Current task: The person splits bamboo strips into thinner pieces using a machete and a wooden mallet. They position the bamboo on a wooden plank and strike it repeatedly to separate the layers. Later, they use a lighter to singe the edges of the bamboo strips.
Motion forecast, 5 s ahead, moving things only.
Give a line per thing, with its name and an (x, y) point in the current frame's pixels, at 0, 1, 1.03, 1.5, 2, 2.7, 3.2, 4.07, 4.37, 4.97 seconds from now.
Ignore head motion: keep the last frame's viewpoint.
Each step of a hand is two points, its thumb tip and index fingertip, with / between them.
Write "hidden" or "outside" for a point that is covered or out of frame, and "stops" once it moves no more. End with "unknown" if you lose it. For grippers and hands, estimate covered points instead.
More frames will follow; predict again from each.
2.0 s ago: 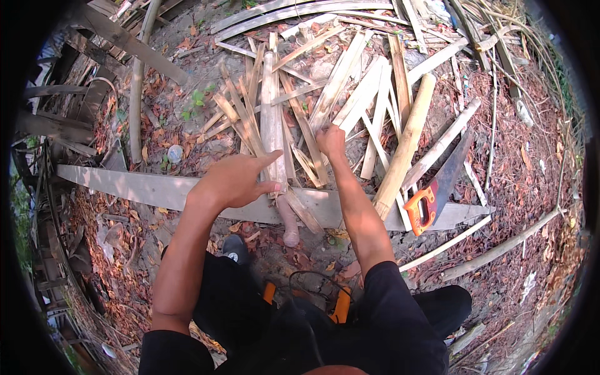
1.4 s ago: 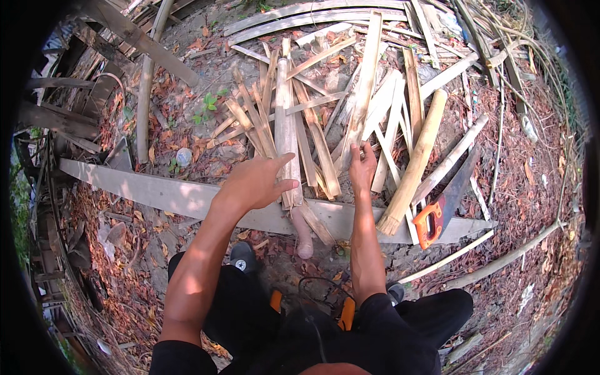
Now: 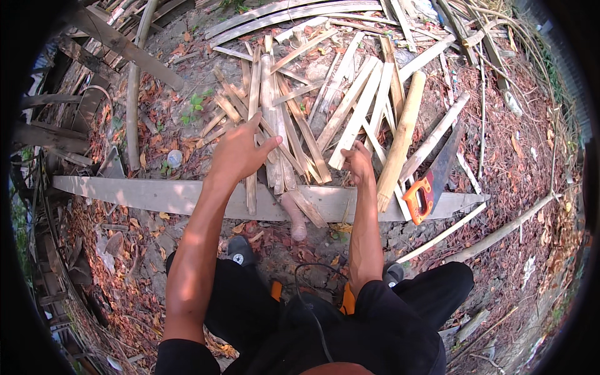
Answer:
flat pale bamboo slat: (358, 114) (291, 94) (296, 97) (324, 107) (259, 127) (295, 286) (431, 124) (351, 104) stops
thin bamboo sliver: hidden hidden hidden hidden hidden (236, 91) (169, 83) (260, 137) (252, 141) (252, 141)
left hand: (279, 141)/(253, 115) (299, 138)/(296, 130) (303, 140)/(300, 134) (315, 139)/(311, 133) (288, 106)/(289, 102) (215, 81)/(218, 88) (123, 98)/(131, 95) (251, 147)/(260, 135) (252, 151)/(257, 135) (259, 147)/(261, 130)
right hand: (341, 151)/(341, 142) (332, 100)/(332, 74) (337, 76)/(336, 52) (378, 2)/(418, 16) (267, 88)/(269, 83) (381, 182)/(388, 163) (555, 165)/(544, 145) (322, 143)/(337, 148) (319, 140)/(335, 143) (400, 124)/(406, 121)

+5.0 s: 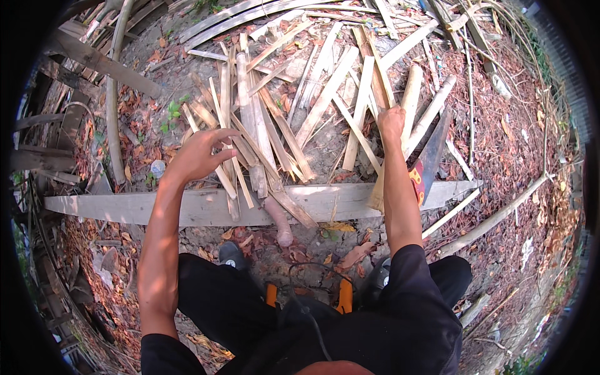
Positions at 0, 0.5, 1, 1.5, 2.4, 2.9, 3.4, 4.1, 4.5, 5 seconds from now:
machete with wooden handle: (275, 211) (275, 211) (275, 211) (275, 211) (280, 196) (359, 214) (444, 191) (553, 232) (407, 168) (355, 130)
brown weathered bamboo slat: (379, 75) (377, 76) (432, 54) (248, 210) (246, 143) (241, 130) (274, 131) (274, 151) (282, 151) (290, 165)
left hand: (235, 153)/(236, 135) (234, 155)/(235, 138) (234, 153)/(237, 135) (303, 166)/(315, 128) (249, 77)/(213, 39) (252, 73)/(217, 69) (275, 69)/(261, 50) (301, 81)/(278, 92) (301, 85)/(285, 86) (314, 105)/(289, 78)
right hand: (384, 114)/(390, 111) (388, 115)/(393, 113) (435, 89)/(437, 92) (324, 124)/(310, 132) (278, 207)/(278, 202) (421, 248)/(434, 224) (427, 300)/(423, 287) (415, 361)/(390, 300) (394, 303)/(375, 278) (365, 244)/(363, 243)

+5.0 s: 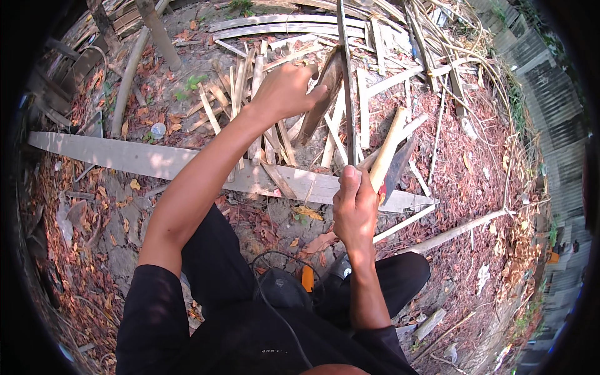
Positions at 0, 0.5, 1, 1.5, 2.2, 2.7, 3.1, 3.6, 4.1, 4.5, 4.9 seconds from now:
machete with wooden handle: (349, 98) (287, 97) (267, 70) (275, 65) (285, 86) (291, 107) (270, 121) (273, 149) (278, 133) (296, 145) (315, 167)
thick round wooden mallet: (386, 153) (386, 153) (388, 154) (560, 115) (551, 118) (544, 125) (388, 114) (340, 176) (418, 107) (418, 159) (418, 159)
brown weathered bamboo slat: (321, 96) (305, 84) (301, 91) (318, 94) (320, 101) (325, 99) (303, 97) (267, 130) (271, 104) (319, 125) (387, 157)
left hand: (326, 87)/(313, 71) (300, 124)/(292, 113) (237, 128)/(220, 98) (210, 115)/(208, 105) (228, 136)/(225, 130) (243, 152)/(243, 148) (239, 160)/(237, 156) (250, 156)/(247, 150) (257, 146)/(255, 150) (285, 160)/(276, 151) (310, 166)/(299, 141)
right hand: (346, 169)/(342, 180) (359, 118)/(342, 124) (374, 169)/(369, 178) (548, 112)/(534, 100) (519, 138)/(511, 121) (524, 149)/(513, 138) (402, 210)/(403, 193) (360, 235)/(363, 230) (400, 174)/(425, 160) (322, 136)/(329, 125) (418, 136)/(409, 140)

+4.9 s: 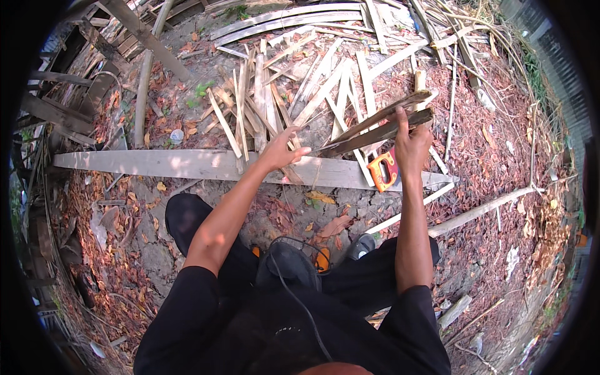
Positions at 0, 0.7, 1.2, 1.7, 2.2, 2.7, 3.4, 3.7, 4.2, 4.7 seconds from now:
machete with wooden handle: (314, 153) (327, 161) (322, 161) stops
brown weathered bamboo slat: (375, 134) (461, 141) (274, 107) (274, 107) (274, 107) hidden hidden hidden hidden hidden
split brown bamboo strip: hidden (180, 76) (239, 112) (232, 121) stops
wide curved bamboo slat: (371, 121) (371, 121) (371, 121) (371, 121) (414, 104) (330, 39) (201, 116) (206, 126) (249, 128) (242, 111)
left hand: (308, 152)/(298, 130) (149, 78)/(154, 81) (261, 145)/(240, 139) (298, 142)/(290, 128) (269, 147)/(263, 139) (290, 106)/(290, 101) (278, 126)/(280, 121) (278, 125)/(280, 116) (290, 139)/(289, 133) (284, 114)/(287, 114)
right hand: (402, 109)/(397, 114) (510, 161)/(499, 156) (311, 178)/(320, 168) (374, 145)/(383, 150) (363, 143)/(378, 143) (381, 120)/(377, 111) (300, 157)/(294, 172) (294, 162)/(291, 174) (299, 157)/(288, 169) (308, 161)/(300, 154)

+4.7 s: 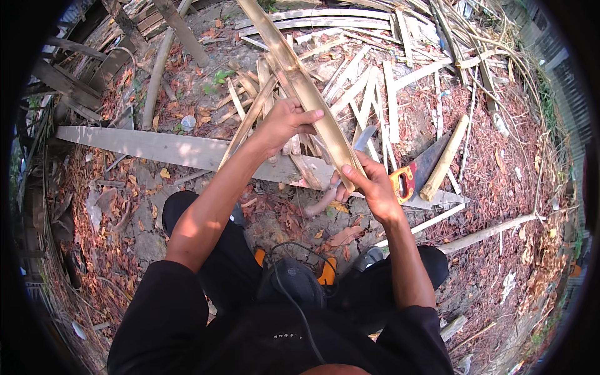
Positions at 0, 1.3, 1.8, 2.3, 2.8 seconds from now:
split brown bamboo strip: (247, 122) (247, 122) (252, 112) (275, 117) (278, 113)
wide curved bamboo slat: (307, 94) (330, 91) (306, 100) stops
left hand: (322, 112)/(323, 112) (312, 122)/(301, 109) (240, 153)/(228, 146) (284, 135)/(265, 115) (124, 127)/(118, 112)
right hand: (345, 166)/(334, 158) (336, 171)/(346, 163) (342, 135)/(357, 125) (349, 164)/(358, 154) (385, 165)/(392, 163)

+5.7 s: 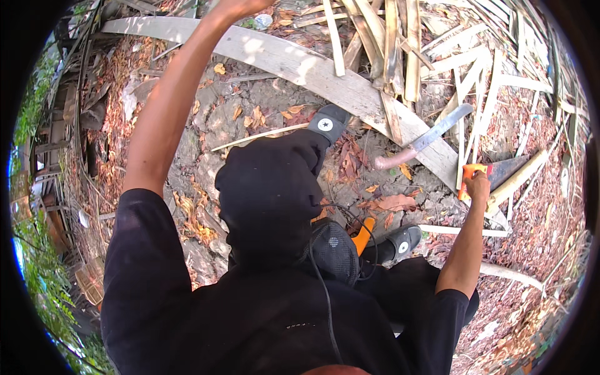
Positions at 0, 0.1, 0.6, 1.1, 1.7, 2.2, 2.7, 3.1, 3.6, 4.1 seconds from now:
machete with wooden handle: (427, 139) (427, 139) (427, 139) (427, 139) (427, 139) (427, 139) (427, 139) (427, 139) (426, 133) (508, 174)
blue utility knife: hidden hidden (254, 243) (251, 244) (265, 86) (525, 133) (543, 162) (517, 165) (423, 151) (526, 206)
tan bamboo strip: hidden hidden hidden hidden (361, 17) (361, 17) (361, 17) (361, 17) outside (537, 51)
left hand: outside (227, 85)/(222, 79) (238, 196)/(232, 203) (265, 243)/(261, 250) (263, 83)/(265, 87) (400, 108)/(408, 94) (375, 91)/(384, 91) (311, 73)/(325, 70) outside unknown
right hand: (466, 180)/(476, 173) (467, 178)/(476, 175) (470, 174)/(478, 172) (470, 175)/(477, 173) (413, 120)/(429, 97) (517, 154)/(501, 163) (535, 167)/(510, 160) (498, 173)/(497, 156) (394, 151)/(408, 159) (504, 199)/(500, 205)

